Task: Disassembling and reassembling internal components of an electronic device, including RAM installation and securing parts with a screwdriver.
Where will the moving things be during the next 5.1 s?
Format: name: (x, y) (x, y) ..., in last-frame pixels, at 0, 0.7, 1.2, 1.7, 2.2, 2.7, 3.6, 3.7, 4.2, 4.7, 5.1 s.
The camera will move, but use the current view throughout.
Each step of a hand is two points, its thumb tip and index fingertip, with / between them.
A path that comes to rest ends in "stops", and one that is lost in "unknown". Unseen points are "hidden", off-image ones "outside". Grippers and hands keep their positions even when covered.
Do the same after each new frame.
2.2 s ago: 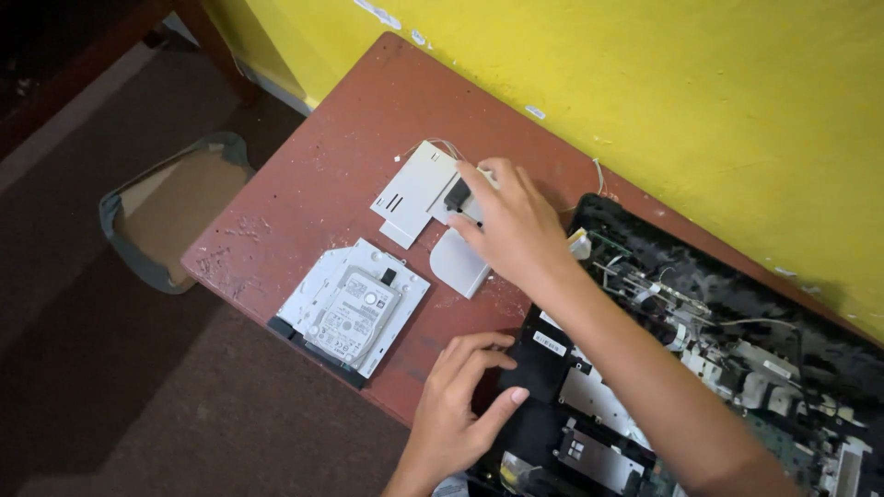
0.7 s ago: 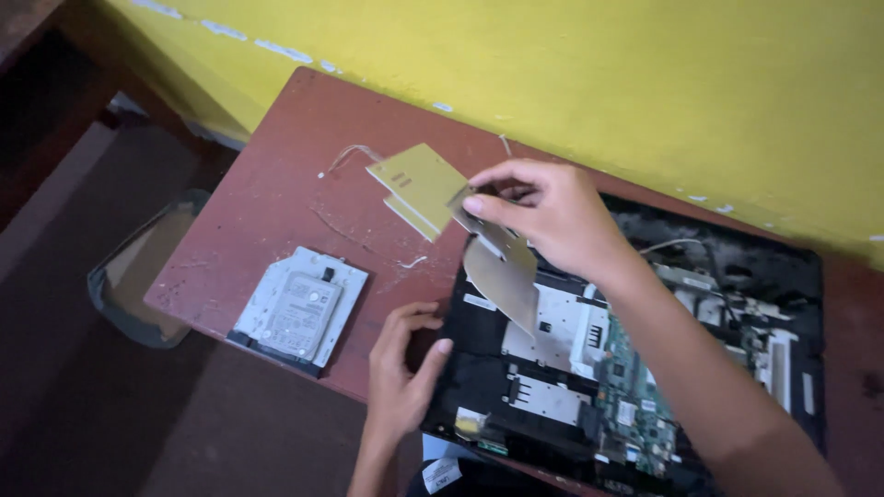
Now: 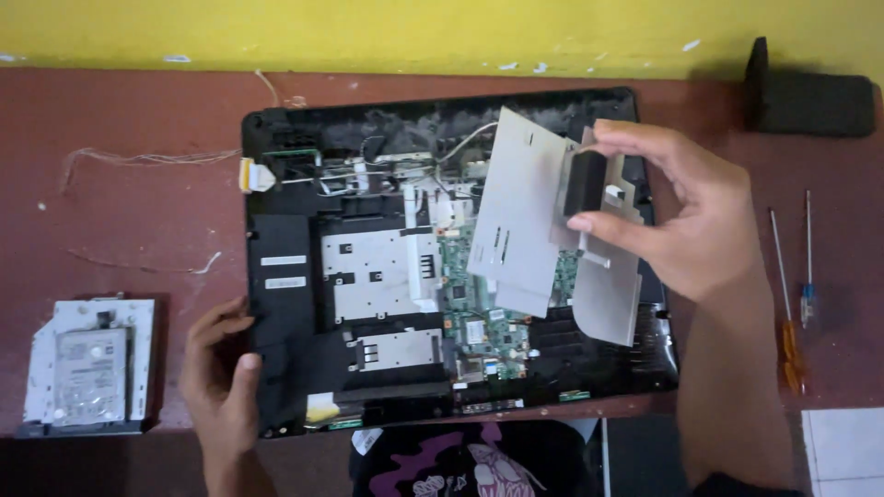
silver metal heatsink plate with black pad: (564, 221) (620, 233) (592, 243) (609, 245) (551, 264) (634, 257) (531, 284) (538, 280) (517, 289) (511, 295) (518, 291)
left hand: (247, 353)/(244, 323) (250, 340)/(244, 315) (249, 339)/(245, 315) (256, 344)/(250, 320) (256, 343)/(252, 318) (259, 342)/(251, 318) (258, 341)/(250, 317) (259, 340)/(250, 316) (290, 352)/(251, 323) (508, 358)/(481, 282) (509, 353)/(480, 276)
right hand: (574, 225)/(603, 133) (624, 246)/(646, 181) (595, 259)/(611, 197) (622, 254)/(631, 202) (563, 265)/(560, 221) (652, 258)/(662, 220) (553, 290)/(532, 248) (564, 279)/(545, 246) (536, 286)/(515, 257) (526, 291)/(509, 261) (545, 293)/(545, 239)

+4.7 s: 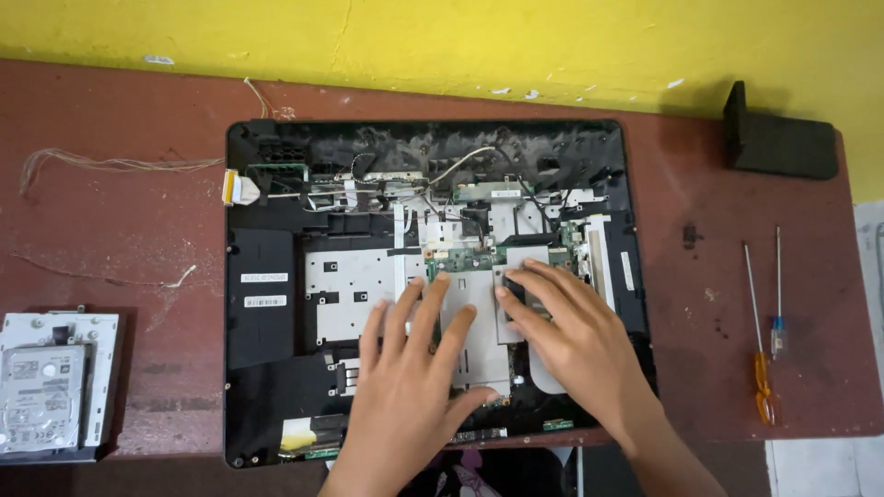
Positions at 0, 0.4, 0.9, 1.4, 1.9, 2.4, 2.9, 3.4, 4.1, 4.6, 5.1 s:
silver metal heatsink plate with black pad: (500, 326) (506, 321) (509, 321) (500, 308) (500, 309) (497, 301) (494, 297) (498, 301) (511, 316) stops
left hand: (494, 390)/(470, 313) (494, 383)/(468, 304) (503, 384)/(472, 294) (498, 367)/(475, 287) (498, 338)/(481, 295) (495, 331)/(476, 292) (484, 330)/(471, 289) (490, 339)/(474, 296) (494, 365)/(488, 300) (495, 361)/(489, 308) (498, 357)/(490, 311)
right hand: (514, 321)/(499, 291) (533, 325)/(536, 271) (550, 398)/(559, 301) (511, 344)/(506, 272) (525, 345)/(510, 281) (520, 334)/(507, 274) (516, 326)/(502, 267) (517, 324)/(503, 268) (589, 361)/(590, 318) (550, 356)/(553, 307) (549, 354)/(552, 309)

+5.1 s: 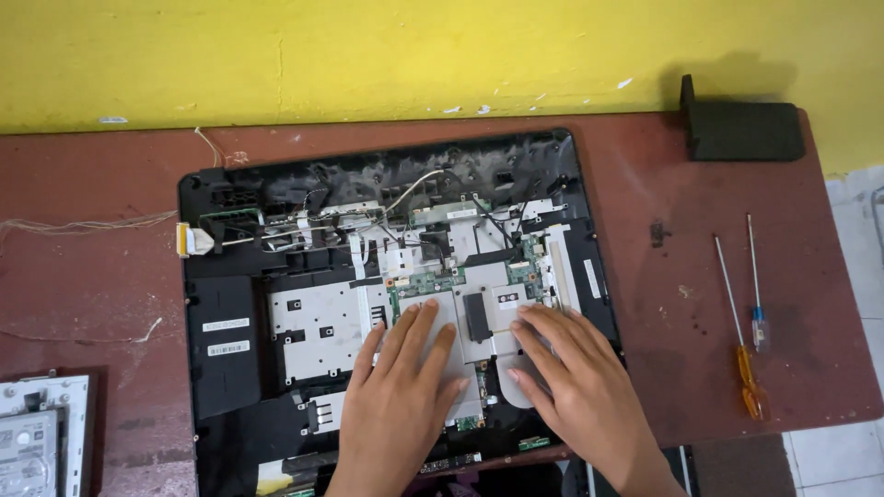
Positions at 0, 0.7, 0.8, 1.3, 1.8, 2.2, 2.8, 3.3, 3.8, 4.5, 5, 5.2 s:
orange-handled screwdriver: (740, 344) (740, 344) (739, 342) (752, 345) (671, 303) (568, 250) (526, 249) (522, 246) (529, 235) (508, 276) (510, 272) (499, 277)
left hand: (463, 378)/(450, 332) (491, 383)/(478, 321) (496, 383)/(479, 320) (486, 378)/(476, 322) stops
right hand: (512, 371)/(512, 324) (669, 364)/(692, 330) (729, 374)/(767, 343) (764, 383)/(777, 360) unknown

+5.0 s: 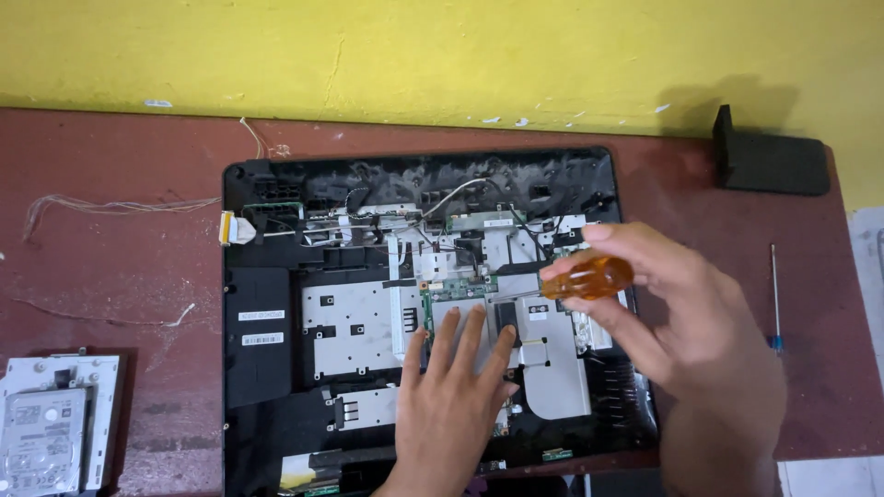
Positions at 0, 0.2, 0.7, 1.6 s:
right hand: (579, 303)/(583, 242) (546, 310)/(566, 266) (530, 290)/(551, 258) (542, 302)/(543, 263)

